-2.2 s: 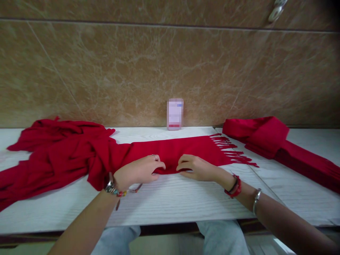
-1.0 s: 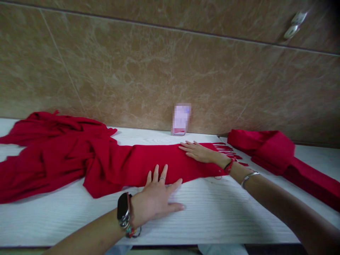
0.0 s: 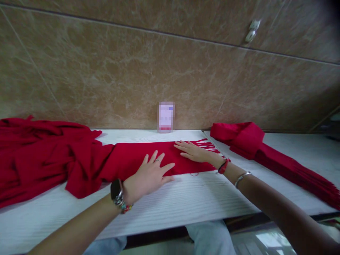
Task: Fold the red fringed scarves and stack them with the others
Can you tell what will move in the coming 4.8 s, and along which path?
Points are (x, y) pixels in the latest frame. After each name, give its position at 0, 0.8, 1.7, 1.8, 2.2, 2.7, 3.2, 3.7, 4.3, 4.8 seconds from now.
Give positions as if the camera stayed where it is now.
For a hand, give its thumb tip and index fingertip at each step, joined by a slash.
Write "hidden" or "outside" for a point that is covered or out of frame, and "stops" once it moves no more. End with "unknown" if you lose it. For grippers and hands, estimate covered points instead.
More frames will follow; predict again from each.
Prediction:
right hand: (180, 154)/(173, 146) (176, 153)/(167, 146) (203, 157)/(197, 150) (204, 155)/(199, 148) (173, 151)/(171, 142) (172, 153)/(174, 142) (185, 162)/(185, 154) (202, 150)/(201, 141) (174, 161)/(169, 161) (173, 168)/(168, 169)

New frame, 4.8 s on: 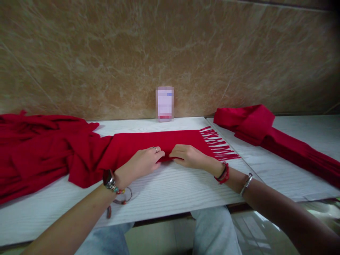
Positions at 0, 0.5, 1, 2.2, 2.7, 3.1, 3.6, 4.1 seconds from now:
left hand: (159, 159)/(163, 159) (160, 159)/(164, 162) (163, 169)/(168, 169) (166, 184)/(169, 163) (167, 182)/(168, 163) (160, 157)/(160, 143) (162, 161)/(159, 145) (166, 166)/(174, 161)
right hand: (173, 158)/(169, 159) (174, 161)/(169, 165) (174, 158)/(170, 157) (177, 137)/(172, 129) (205, 133)/(201, 128) (172, 156)/(170, 142) (190, 153)/(188, 141) (190, 166)/(176, 160)

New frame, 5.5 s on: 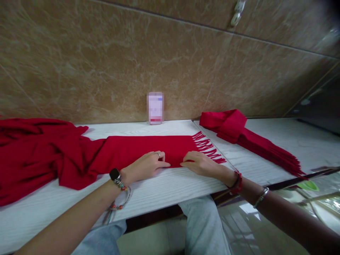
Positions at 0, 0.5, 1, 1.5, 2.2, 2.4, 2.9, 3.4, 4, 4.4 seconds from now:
red fringed scarf: (131, 149) (131, 149) (131, 149) (131, 149) (131, 149) (131, 149) (131, 149) (131, 149) (131, 149) (137, 145)
left hand: (164, 167)/(170, 167) (165, 174)/(171, 167) (164, 174)/(169, 167) (162, 175)/(171, 167) (163, 175)/(171, 168) (159, 164)/(164, 153) (150, 155)/(148, 143) unknown
right hand: (184, 165)/(181, 166) (179, 165)/(173, 166) (185, 163)/(175, 154) (191, 148)/(186, 139) (187, 137)/(184, 130) (177, 147)/(173, 138) (173, 143)/(167, 137) (171, 152)/(164, 141) (176, 153)/(168, 142) (187, 156)/(181, 152)

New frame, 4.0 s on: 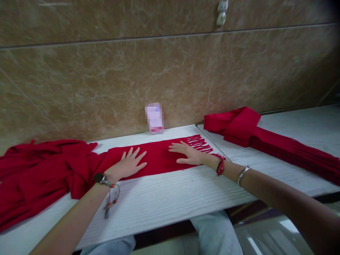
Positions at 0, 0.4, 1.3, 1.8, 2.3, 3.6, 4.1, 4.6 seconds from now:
left hand: (147, 164)/(148, 153) (168, 168)/(173, 167) (172, 166)/(174, 166) (179, 179)/(180, 169) (180, 180)/(178, 169) (179, 182)/(179, 168) unknown
right hand: (175, 164)/(168, 152) (188, 167)/(181, 162) (189, 162)/(187, 167) (189, 164)/(187, 167) (187, 167)/(180, 165) (177, 155)/(168, 150) (184, 141)/(178, 135) (191, 140)/(186, 135)

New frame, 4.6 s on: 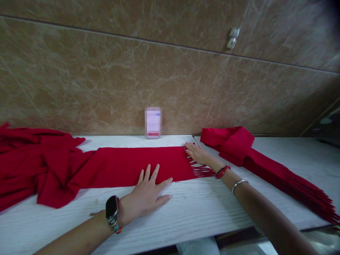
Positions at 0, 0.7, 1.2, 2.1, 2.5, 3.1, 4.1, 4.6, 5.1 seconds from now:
left hand: (171, 197)/(172, 179) (171, 194)/(170, 177) (181, 155)/(179, 148) unknown
right hand: (187, 151)/(183, 145) (189, 149)/(186, 143) (190, 151)/(185, 148) (192, 154)/(189, 156) (192, 154)/(188, 154) (190, 156)/(188, 156) (200, 149)/(197, 151) (196, 150)/(193, 148) unknown

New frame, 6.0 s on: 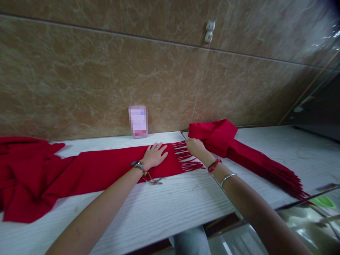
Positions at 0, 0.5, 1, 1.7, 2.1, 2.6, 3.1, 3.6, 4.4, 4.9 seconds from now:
left hand: (168, 153)/(167, 146) (167, 153)/(167, 146) (167, 153)/(167, 146) (167, 151)/(165, 143) (128, 161)/(129, 151) (115, 174)/(121, 165) (115, 193)/(124, 182) (115, 183)/(125, 178) (118, 182)/(120, 183) (120, 182)/(123, 183)
right hand: (188, 145)/(186, 146) (182, 148)/(179, 146) (181, 143)/(179, 136) (181, 158)/(177, 148) (175, 165)/(170, 156) (156, 176)/(150, 165) (139, 183)/(132, 175) (140, 179)/(129, 176) (139, 177)/(139, 181) (140, 178)/(140, 180)

